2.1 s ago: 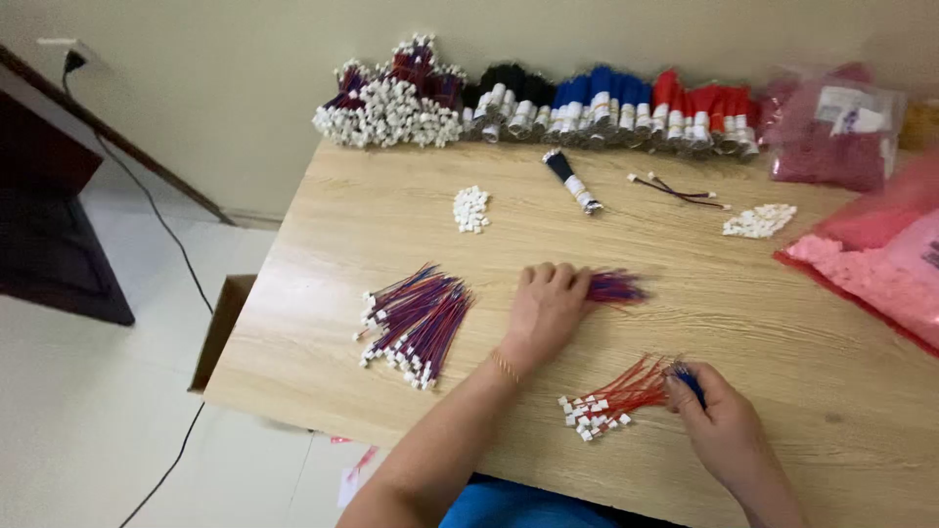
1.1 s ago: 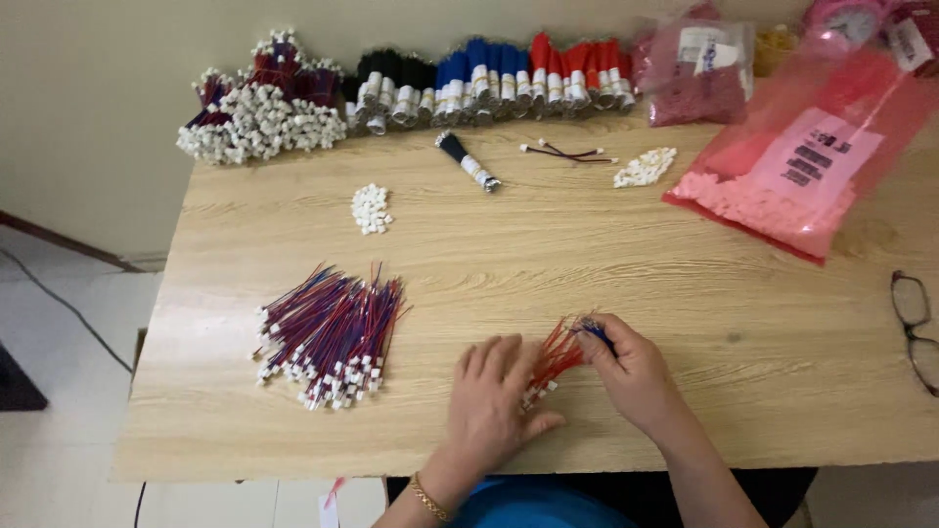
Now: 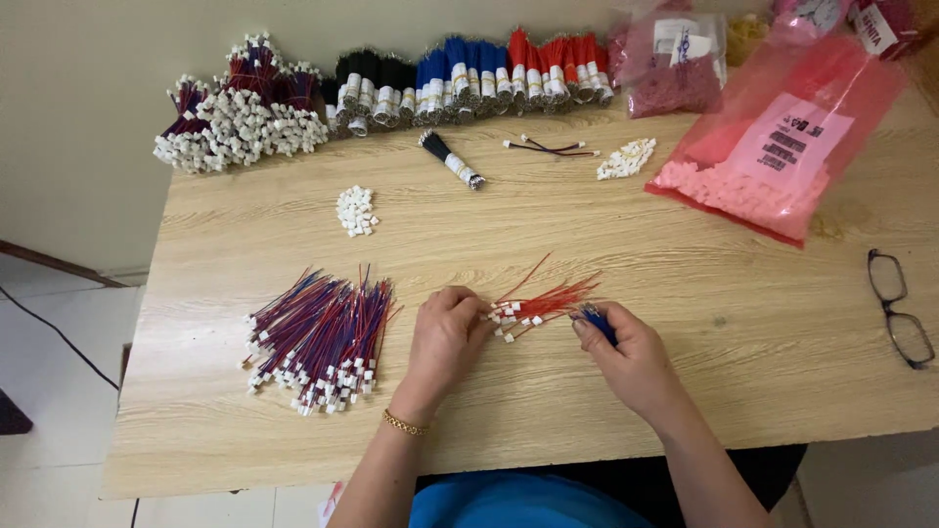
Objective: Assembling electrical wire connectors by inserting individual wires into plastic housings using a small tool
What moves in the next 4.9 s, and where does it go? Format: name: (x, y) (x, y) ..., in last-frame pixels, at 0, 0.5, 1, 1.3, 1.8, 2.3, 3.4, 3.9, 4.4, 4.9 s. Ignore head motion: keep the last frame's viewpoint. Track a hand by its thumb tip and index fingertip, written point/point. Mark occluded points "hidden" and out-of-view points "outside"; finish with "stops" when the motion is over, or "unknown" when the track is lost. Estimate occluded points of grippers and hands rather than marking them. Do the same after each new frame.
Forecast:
bunch of blue wires: (597, 323) (601, 318) (602, 319) (589, 316) (590, 315) (586, 317) (578, 317) (564, 322) (611, 288) (591, 314)
red wire with white connector: hidden hidden (533, 301) (543, 310) (573, 288) (563, 306) (551, 317) (548, 321) (543, 345) (543, 348)
left hand: (492, 328)/(488, 313) (532, 317)/(530, 312) (499, 297)/(501, 286) (513, 304)/(524, 289) (544, 316)/(546, 306) (533, 309)/(542, 296) (532, 314)/(541, 303) (535, 318)/(542, 310) (500, 339)/(495, 323) (509, 320)/(507, 308)
right hand: (578, 324)/(576, 319) (583, 313)/(577, 309) (581, 315)/(576, 309) (564, 314)/(564, 305) (566, 316)/(567, 306) (565, 316)/(570, 309) (560, 320)/(566, 313) (550, 325)/(555, 314) (602, 289)/(589, 288) (562, 313)/(561, 308)

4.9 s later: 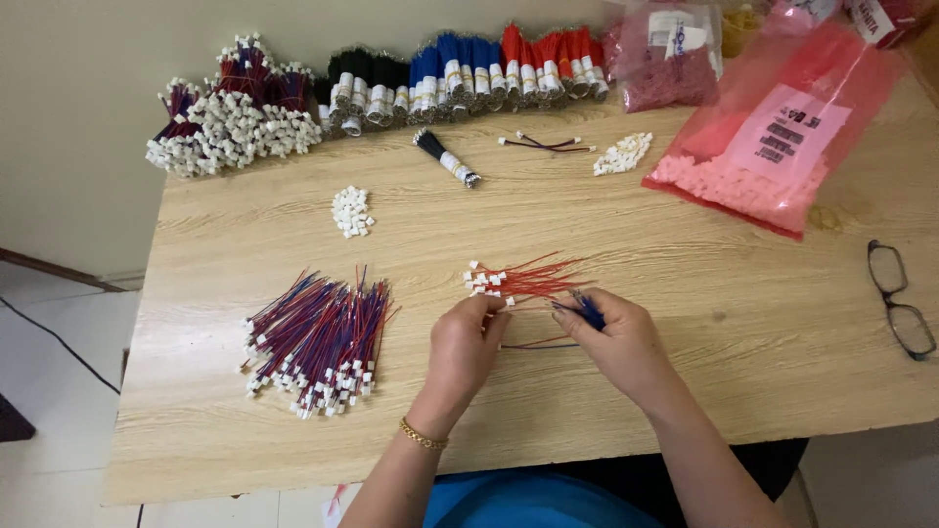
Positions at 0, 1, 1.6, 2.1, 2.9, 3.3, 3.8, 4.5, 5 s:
bunch of blue wires: (587, 309) (575, 316) (569, 314) (560, 316) (596, 271) (570, 301) (567, 307) stops
red wire with white connector: (537, 298) (539, 309) (535, 315) (536, 318) (541, 341) (541, 341) hidden hidden hidden
left hand: (506, 317)/(503, 305) (536, 319)/(535, 312) (521, 315)/(525, 304) (525, 318)/(530, 308) (507, 316)/(503, 302) (507, 301)/(505, 294) (526, 308)/(526, 301) stops
right hand: (558, 309)/(557, 304) (551, 317)/(554, 313) (549, 321)/(551, 317) (541, 323)/(547, 317) (591, 275)/(585, 285) (558, 309)/(553, 298) (552, 312)/(550, 306) (542, 309)/(544, 302) (544, 310)/(549, 305)

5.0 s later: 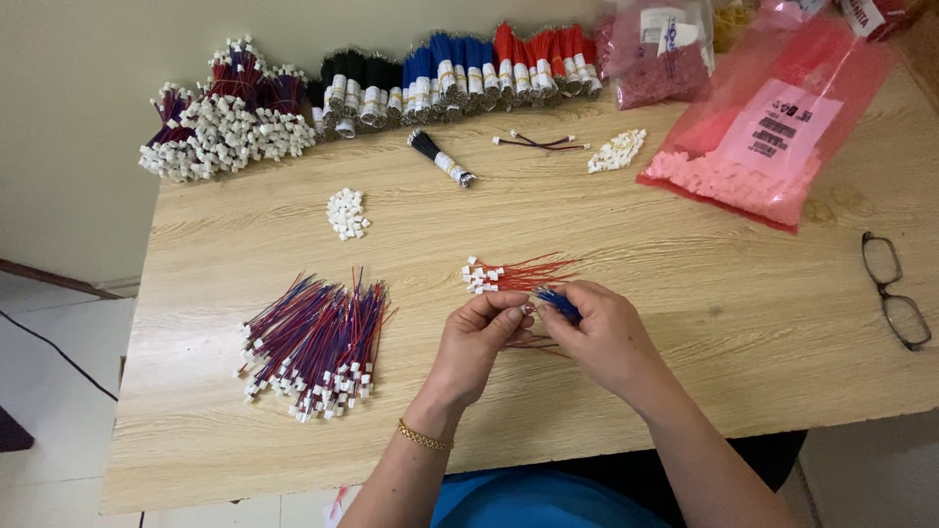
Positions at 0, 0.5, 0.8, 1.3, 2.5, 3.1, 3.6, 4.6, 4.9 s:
bunch of blue wires: (558, 304) (553, 302) (549, 303) (542, 312) (573, 272) (556, 285) (559, 292) (549, 299) (552, 300)
red wire with white connector: (531, 309) (530, 309) (530, 309) (524, 310) (534, 336) hidden hidden hidden hidden
left hand: (517, 312)/(523, 300) (517, 312)/(524, 299) (523, 314)/(527, 301) (515, 317)/(521, 308) (497, 281)/(494, 269) (513, 289)/(517, 281) (524, 294)/(527, 292) (514, 305)/(520, 286) (515, 307)/(519, 290)
right hand: (540, 309)/(545, 304) (540, 310)/(549, 307) (538, 309)/(548, 305) (528, 320)/(534, 320) (569, 281)/(567, 286) (545, 289)/(541, 291) (542, 294)/(540, 295) (538, 307)/(540, 296) (542, 306)/(544, 296)

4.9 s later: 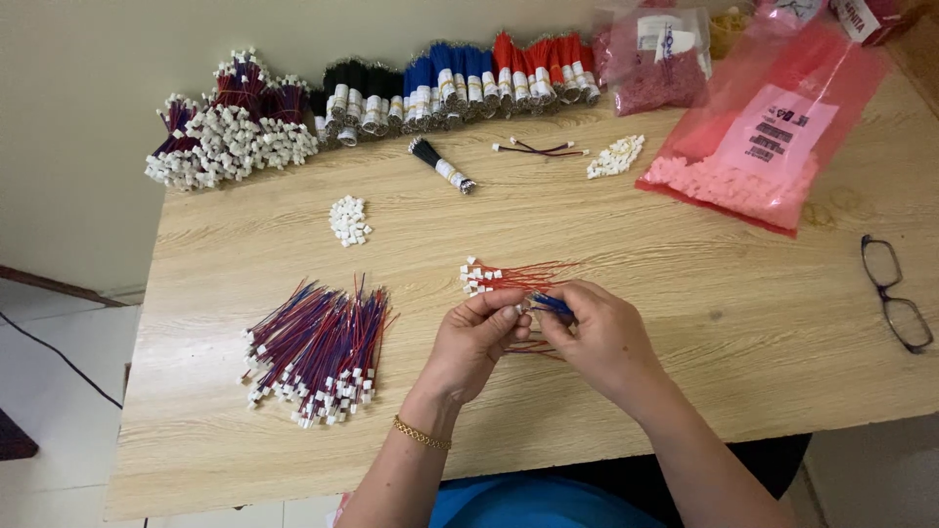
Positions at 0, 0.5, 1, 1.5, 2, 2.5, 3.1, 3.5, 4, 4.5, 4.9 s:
bunch of blue wires: (552, 307) (546, 306) (618, 269) (569, 265) (568, 276) (580, 270) (578, 241) (563, 240) (559, 253) (557, 259) (554, 266)
red wire with white connector: (527, 309) (527, 311) (537, 339) hidden hidden hidden hidden hidden hidden hidden hidden
red wire with white connector: hidden hidden hidden hidden (515, 266) (523, 255) (512, 227) (530, 239) (525, 251) stops
left hand: (515, 313)/(520, 296) (522, 315)/(526, 302) (499, 334)/(503, 323) (473, 284)/(474, 271) (466, 287)/(468, 278) (504, 261)/(499, 251) (484, 246)/(490, 226) (516, 251)/(520, 241) (509, 256)/(517, 249) (514, 263)/(520, 254) (515, 266)/(522, 258)
right hand: (542, 313)/(544, 302) (536, 316)/(539, 308) (605, 273)/(591, 284) (555, 268)/(551, 269) (547, 281)/(547, 283) (560, 276)/(558, 275) (557, 245)/(561, 247) (550, 241)/(550, 239) (543, 257)/(543, 257) (544, 264)/(548, 272) (543, 272)/(546, 279)

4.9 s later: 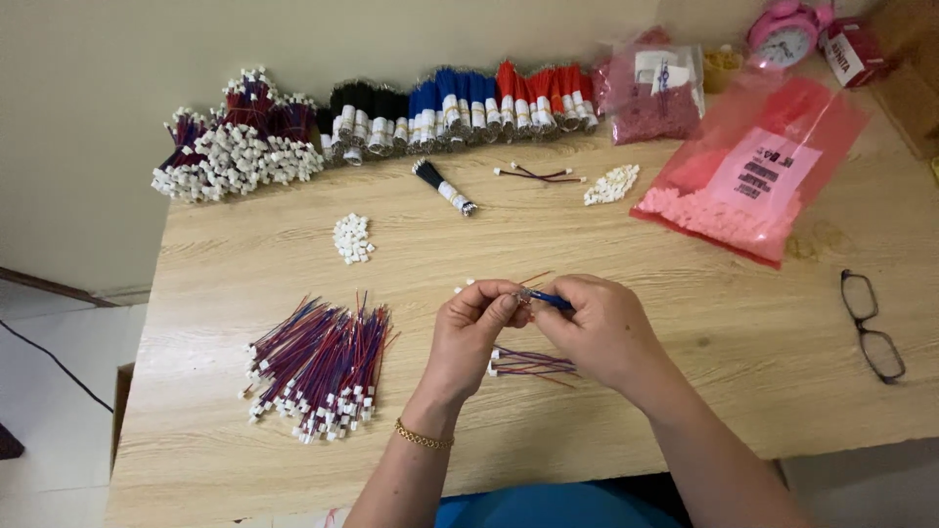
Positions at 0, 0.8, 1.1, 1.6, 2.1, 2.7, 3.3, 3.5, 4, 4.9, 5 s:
bunch of blue wires: (550, 301) (545, 305) (540, 301) (570, 282) (545, 295) (543, 281) (539, 284) (541, 283) (563, 273) (550, 279) (549, 285)
red wire with white connector: (528, 285) (527, 286) (523, 290) (532, 354) hidden hidden hidden hidden hidden hidden hidden
red wire with white connector: hidden hidden hidden hidden hidden (470, 294) (522, 280) (539, 260) (530, 243) (520, 284) (522, 285)
left hand: (513, 296)/(519, 288) (515, 303)/(518, 297) (513, 311)/(517, 307) (474, 327)/(471, 319) (459, 305)/(461, 300) (444, 310)/(448, 303) (520, 290)/(519, 288) (520, 290)/(519, 286) (517, 291)/(522, 282) (519, 292)/(513, 260) (517, 291)/(511, 261)
right hand: (540, 306)/(542, 313) (533, 311)/(530, 302) (526, 307)/(518, 302) (570, 289)/(565, 294) (547, 301)/(540, 306) (546, 288)/(538, 294) (537, 291)/(534, 293) (538, 289)/(534, 290) (547, 278)/(548, 274) (544, 285)/(546, 282) (541, 290)/(544, 286)

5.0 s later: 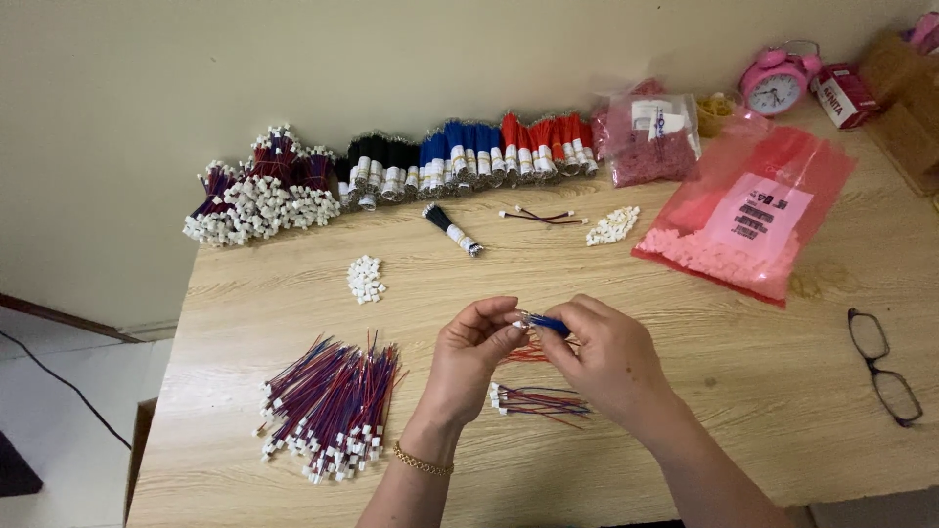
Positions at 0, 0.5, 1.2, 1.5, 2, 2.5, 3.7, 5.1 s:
bunch of blue wires: (549, 324) (549, 322) (541, 327) (594, 291) (572, 320) (566, 314) (543, 327) (568, 303)
red wire with white connector: (524, 324) (526, 330) (520, 342) (526, 386) hidden hidden hidden hidden
red wire with white connector: hidden hidden hidden (511, 322) (510, 311) (509, 304) (520, 328) (528, 387)
left hand: (520, 330)/(514, 301) (525, 334)/(519, 308) (515, 355)/(507, 333) (486, 370)/(493, 362) (479, 328)/(480, 322) (482, 317)/(483, 306) (511, 332)/(517, 322) (475, 336)/(477, 318)
right hand: (541, 330)/(544, 326) (542, 331)/(548, 328) (538, 333)/(534, 337) (586, 300)/(574, 301) (551, 327)/(554, 322) (546, 323)/(548, 323) (534, 332)/(536, 327) (567, 313)/(566, 321)

